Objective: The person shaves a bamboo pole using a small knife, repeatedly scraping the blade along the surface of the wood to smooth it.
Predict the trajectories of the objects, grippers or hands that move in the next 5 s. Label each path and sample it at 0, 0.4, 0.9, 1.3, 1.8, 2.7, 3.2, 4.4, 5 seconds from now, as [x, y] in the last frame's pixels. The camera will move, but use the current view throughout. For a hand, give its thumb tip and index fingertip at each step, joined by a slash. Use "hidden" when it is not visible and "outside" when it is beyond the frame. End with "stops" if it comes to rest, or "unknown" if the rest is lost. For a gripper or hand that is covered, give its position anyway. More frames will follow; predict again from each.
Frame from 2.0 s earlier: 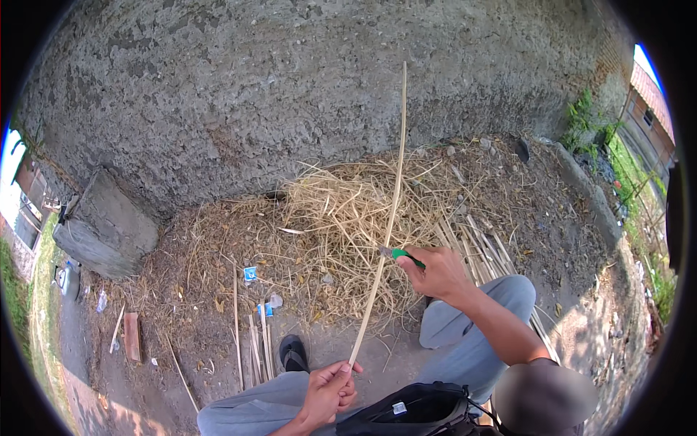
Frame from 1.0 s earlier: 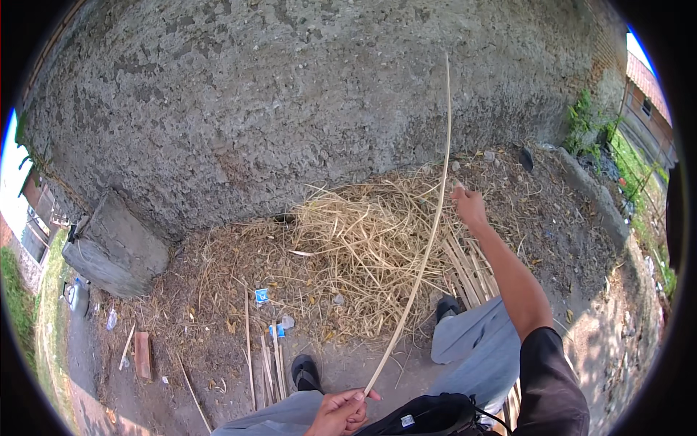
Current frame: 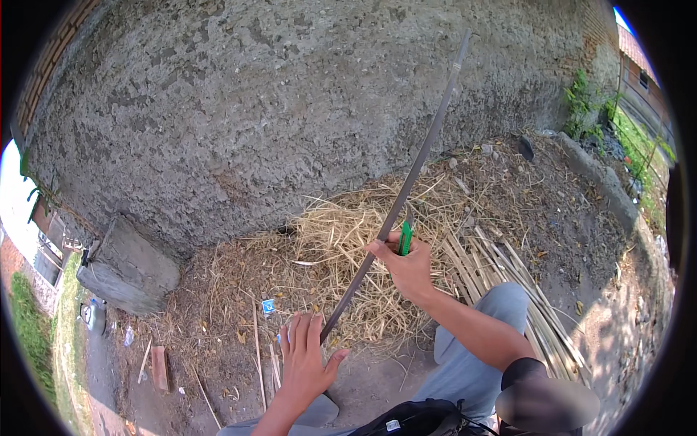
long thin bamboo strip: [391, 220] [369, 247] [340, 304] [345, 308] [367, 321] [365, 335] [354, 354] [350, 312] [357, 316]
green utility knife: [406, 237] [394, 259] [358, 327] [354, 338] [375, 305] [392, 271] [391, 273] [365, 348] [360, 350]
left hand: [347, 350]/[317, 318] [333, 299]/[327, 282] [320, 362]/[337, 369] [335, 365]/[345, 367] [350, 393]/[351, 395] outside outside [338, 387]/[354, 391] [340, 379]/[350, 396]
right hand: [373, 244]/[374, 245] [363, 265]/[366, 256] [363, 333]/[355, 311] [357, 344]/[353, 330] [370, 318]/[376, 308] [389, 275]/[395, 271] [397, 269]/[404, 268] [366, 353]/[364, 342] [360, 359]/[362, 346]

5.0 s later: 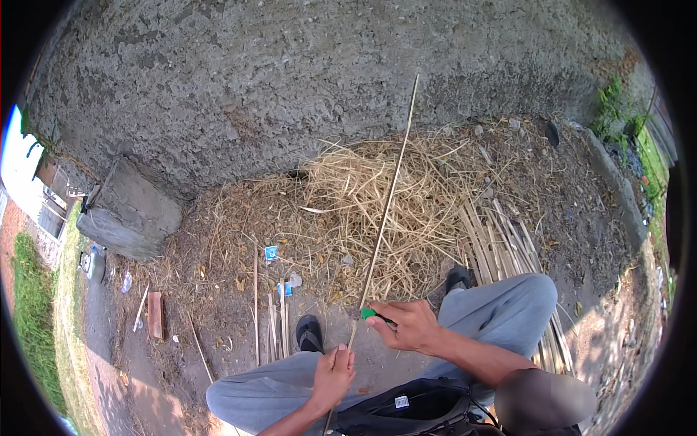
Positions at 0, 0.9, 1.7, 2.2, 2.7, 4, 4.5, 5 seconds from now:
long thin bamboo strip: [369, 275] [360, 295] [361, 320] [363, 315] [362, 321] [391, 317] [406, 314] [340, 307]
green utility knife: [370, 314] [383, 276] [406, 250] [404, 253] [402, 252] [441, 223] [445, 235] [412, 262]
left hand: [343, 344]/[352, 363] [325, 408]/[323, 396] outside outside outside outside outside outside
right hand: [369, 325]/[372, 310] [385, 275]/[390, 266] [405, 251]/[410, 247] [402, 257]/[407, 252] [399, 255]/[405, 250] [433, 227]/[435, 228] [450, 220]/[431, 235] [394, 262]/[393, 262]

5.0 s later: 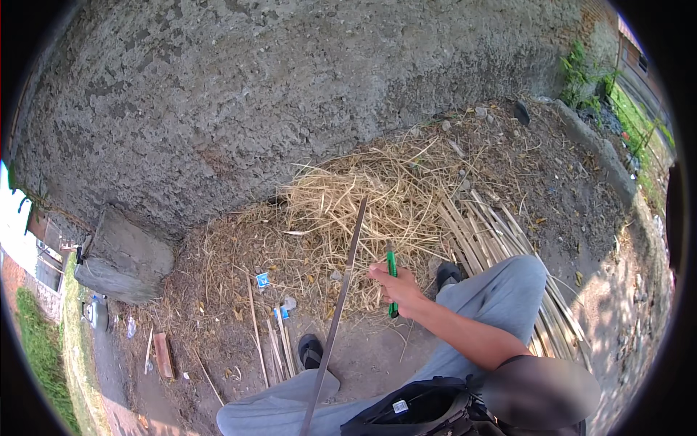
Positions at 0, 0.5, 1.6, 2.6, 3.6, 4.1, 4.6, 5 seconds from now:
long thin bamboo strip: [335, 322] [359, 325] [352, 325] [365, 334] [351, 343] [349, 344] [347, 340] [371, 341]
green utility knife: [392, 267] [385, 267] [365, 283] [379, 268] [388, 286] [384, 263] [352, 325] [399, 241]
left hand: outside outside/[265, 425] [341, 358]/[354, 365] [355, 370]/[359, 388] [340, 357]/[361, 367] [339, 350]/[363, 364] [342, 347]/[354, 365] [358, 366]/[364, 382]
right hand: [374, 270]/[373, 270] [367, 268]/[363, 275] [371, 289]/[367, 276] [381, 272]/[387, 269] [390, 291]/[392, 285] [385, 270]/[389, 269] [359, 331]/[359, 323] [394, 252]/[398, 250]

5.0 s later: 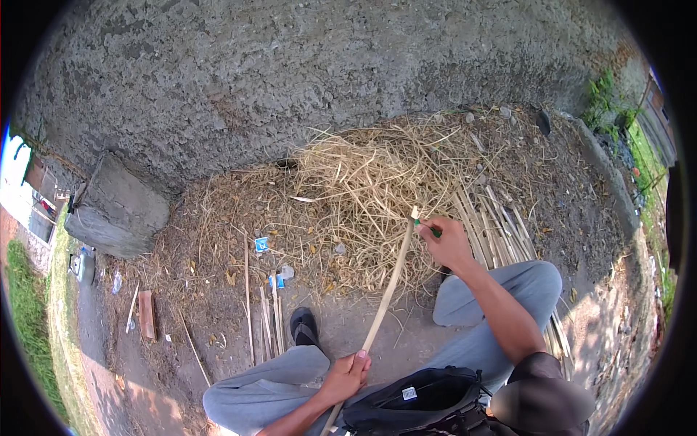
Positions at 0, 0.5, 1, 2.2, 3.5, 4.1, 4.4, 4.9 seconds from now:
long thin bamboo strip: [376, 325] [359, 317] [358, 320] [361, 319] [363, 317] [350, 311] stops
green utility knife: [420, 223] [400, 255] [389, 267] [390, 271] [386, 283] [411, 248] [404, 252] [382, 273]
left hand: [360, 350]/[363, 368] [353, 332]/[365, 341] [362, 336]/[362, 342] [358, 335]/[369, 338] [359, 334]/[370, 338] [345, 327]/[359, 332] stops
right hand: [413, 234]/[417, 233] [380, 267]/[387, 259] [374, 273]/[379, 275] [380, 274]/[378, 287] [381, 284]/[380, 274] [395, 249]/[398, 253] [400, 260]/[411, 243] [383, 280]/[384, 270]

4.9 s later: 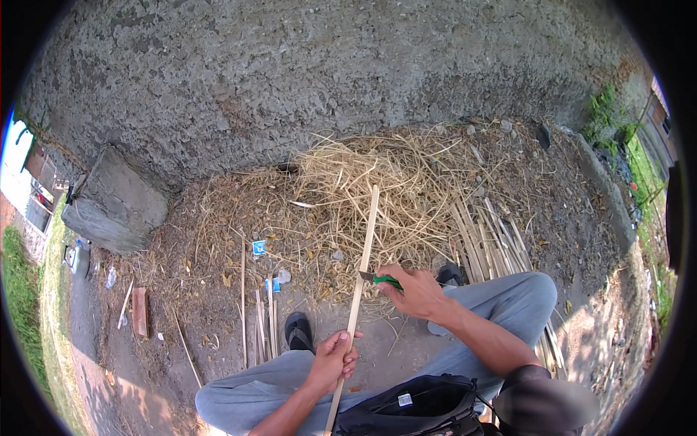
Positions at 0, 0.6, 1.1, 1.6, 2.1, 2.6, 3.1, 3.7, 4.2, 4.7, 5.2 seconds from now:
long thin bamboo strip: [354, 315] [353, 317] [365, 322] [358, 322] [361, 331] [341, 323] [347, 322] [351, 322] [351, 319] [355, 327] [379, 328]
green utility knife: [382, 279] [375, 285] [410, 239] [387, 274] [412, 246] [387, 262] [368, 293] [372, 290] [377, 271] [393, 251] [467, 221]
left hand: [347, 335]/[361, 337] [347, 342]/[355, 351] [347, 356]/[356, 367] [346, 354]/[347, 339] [344, 366]/[347, 351] [332, 345]/[334, 333] [338, 346]/[341, 335] [342, 355]/[344, 359] [344, 357]/[344, 362] [342, 362]/[343, 366] [342, 374]/[340, 378]
right hand: [383, 286]/[384, 276] [378, 291]/[385, 286] [406, 248]/[414, 250] [385, 286]/[393, 282] [410, 246]/[419, 246] [388, 260]/[396, 265] [370, 301]/[377, 294] [373, 298]/[382, 294] [380, 275]/[388, 272] [393, 253]/[400, 252] [449, 219]/[453, 222]

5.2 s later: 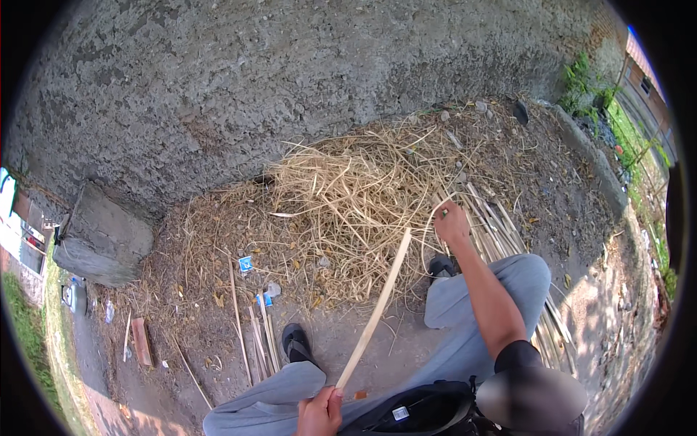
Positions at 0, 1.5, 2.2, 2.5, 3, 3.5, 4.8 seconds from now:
long thin bamboo strip: [366, 336] [329, 337] [330, 337] [341, 347] [340, 349] [330, 341] [339, 336]
green utility knife: [443, 213] [344, 294] [345, 303] [379, 256] [376, 248] [356, 259] [351, 307]
left hand: [336, 386]/[335, 390] [322, 371]/[331, 384] [323, 371]/[330, 383] [331, 378]/[335, 388] [329, 382]/[334, 392] [321, 372]/[330, 382] [330, 372]/[337, 364]
right hand: [424, 214]/[429, 216] [352, 295]/[357, 289] [349, 310]/[355, 305] [373, 262]/[377, 260] [379, 255]/[383, 252] [359, 266]/[365, 264] [353, 314]/[357, 308]

